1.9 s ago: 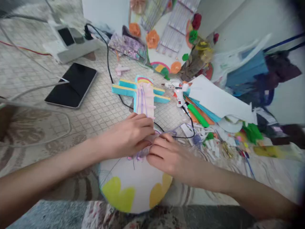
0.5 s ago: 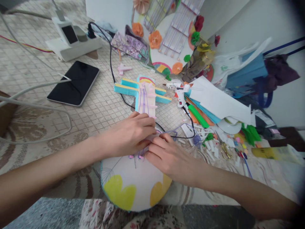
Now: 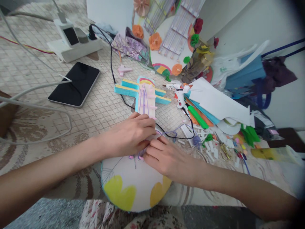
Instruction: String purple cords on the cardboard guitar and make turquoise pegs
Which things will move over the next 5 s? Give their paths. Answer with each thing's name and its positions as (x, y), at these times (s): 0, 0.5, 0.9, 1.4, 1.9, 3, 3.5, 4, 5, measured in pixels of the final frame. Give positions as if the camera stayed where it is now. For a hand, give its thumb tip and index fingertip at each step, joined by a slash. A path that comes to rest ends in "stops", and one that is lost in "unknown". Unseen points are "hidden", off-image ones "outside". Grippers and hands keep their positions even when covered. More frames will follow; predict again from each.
white hot glue gun: (179, 92) (179, 92) (179, 92) (179, 92) (179, 92) (179, 92) (184, 91) (197, 83) (192, 189)
purple cord: (156, 134) (155, 138) (156, 135) (156, 135) (155, 136) (158, 132) (161, 131) (160, 132) (145, 148)
right hand: (149, 159)/(149, 160) (153, 157)/(151, 158) (149, 158)/(151, 158) (147, 161)/(149, 162) (153, 159)/(154, 160) (177, 141)/(173, 138) (181, 102)/(184, 98) (189, 92)/(190, 100) (188, 185)/(184, 183)

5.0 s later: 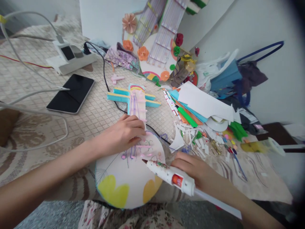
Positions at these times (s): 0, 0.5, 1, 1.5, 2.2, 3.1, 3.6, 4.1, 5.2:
white hot glue gun: (174, 177) (170, 177) (174, 177) (184, 109) (172, 97) (169, 95) stops
purple cord: (136, 146) (135, 147) (135, 147) (135, 147) (136, 148) (143, 144) (141, 146) stops
small pink peg: (132, 156) (132, 156) (132, 156) (132, 156) (132, 156) (143, 156) (143, 165) (143, 168) (142, 155)
left hand: (141, 136)/(146, 138) (141, 137)/(146, 138) (141, 136)/(146, 138) (141, 137)/(145, 138) (143, 136)/(146, 139) (140, 137)/(148, 138) (137, 177)/(148, 170) (137, 175)/(146, 172) (136, 183)/(146, 172)
right hand: (176, 177)/(172, 176) (174, 176)/(172, 177) (176, 175)/(170, 174) (182, 118)/(182, 117) (172, 109)/(171, 106) (149, 160)/(148, 163) (148, 173)/(148, 175) (149, 176)/(148, 177) (152, 167)/(155, 172)

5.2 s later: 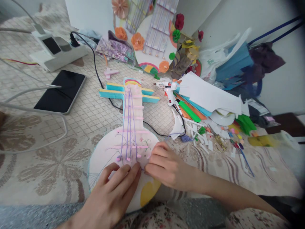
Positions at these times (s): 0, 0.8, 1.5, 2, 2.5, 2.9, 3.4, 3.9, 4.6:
right hand: (148, 169)/(152, 173) (148, 152)/(150, 154) (140, 149)/(143, 151) (143, 149)/(138, 150) (138, 149)/(138, 151) (137, 147)/(138, 150) (140, 147)/(139, 148) (142, 159)/(142, 160) (143, 158)/(144, 162)

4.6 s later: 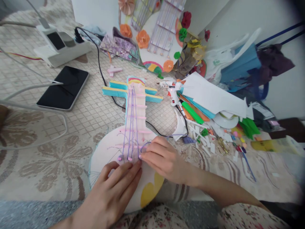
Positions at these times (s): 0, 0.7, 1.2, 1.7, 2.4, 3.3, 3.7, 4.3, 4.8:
left hand: (129, 189)/(143, 174) (130, 188)/(143, 173) (131, 188)/(144, 174) (130, 189)/(142, 173) (129, 188)/(144, 173) (127, 196)/(140, 178) (128, 190)/(139, 176) (129, 170)/(141, 158) (129, 171)/(140, 159)
right hand: (145, 159)/(146, 162) (145, 151)/(139, 154) (145, 152)/(140, 154) (145, 151)/(143, 153) stops

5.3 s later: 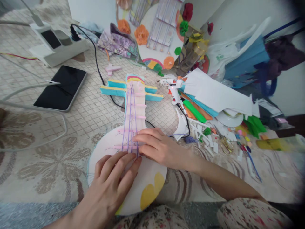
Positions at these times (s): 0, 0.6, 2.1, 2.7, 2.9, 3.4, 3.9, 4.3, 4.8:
purple cord: (137, 144) (137, 144) (138, 143) (137, 143) (137, 143) (138, 143) (137, 143) (138, 143) (147, 145)
left hand: (128, 174)/(139, 162) (128, 175)/(136, 171) (128, 183)/(141, 169) (127, 181)/(140, 170) (127, 181)/(140, 170) (126, 179)/(140, 170) (125, 181)/(141, 171) (128, 181)/(141, 170) (127, 179)/(141, 170)
right hand: (142, 152)/(141, 151) (142, 153)/(140, 152) (143, 152)/(141, 151) (142, 152)/(141, 151) (143, 152)/(142, 153) (143, 151)/(145, 153) (142, 149)/(143, 152) (142, 151)/(143, 152) (159, 147)/(154, 152)

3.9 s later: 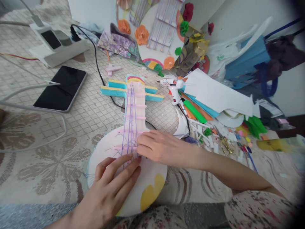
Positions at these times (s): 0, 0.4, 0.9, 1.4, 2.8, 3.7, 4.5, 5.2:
purple cord: (137, 144) (137, 144) (146, 146) (147, 144) (141, 139) (146, 139) stops
small pink peg: hidden hidden (156, 156) (156, 156) (156, 156) (154, 158) (148, 159) (149, 159)
left hand: (124, 182)/(141, 172) (128, 182)/(141, 171) (126, 181)/(141, 171) (129, 184)/(141, 171) (134, 153)/(145, 152) (136, 153)/(145, 151) stops
right hand: (142, 150)/(143, 153) (142, 152)/(143, 153) (159, 148)/(154, 153) (153, 150)/(143, 149) (144, 139)/(142, 139) (156, 161)/(151, 160) (152, 162)/(148, 163) (151, 162)/(148, 163)

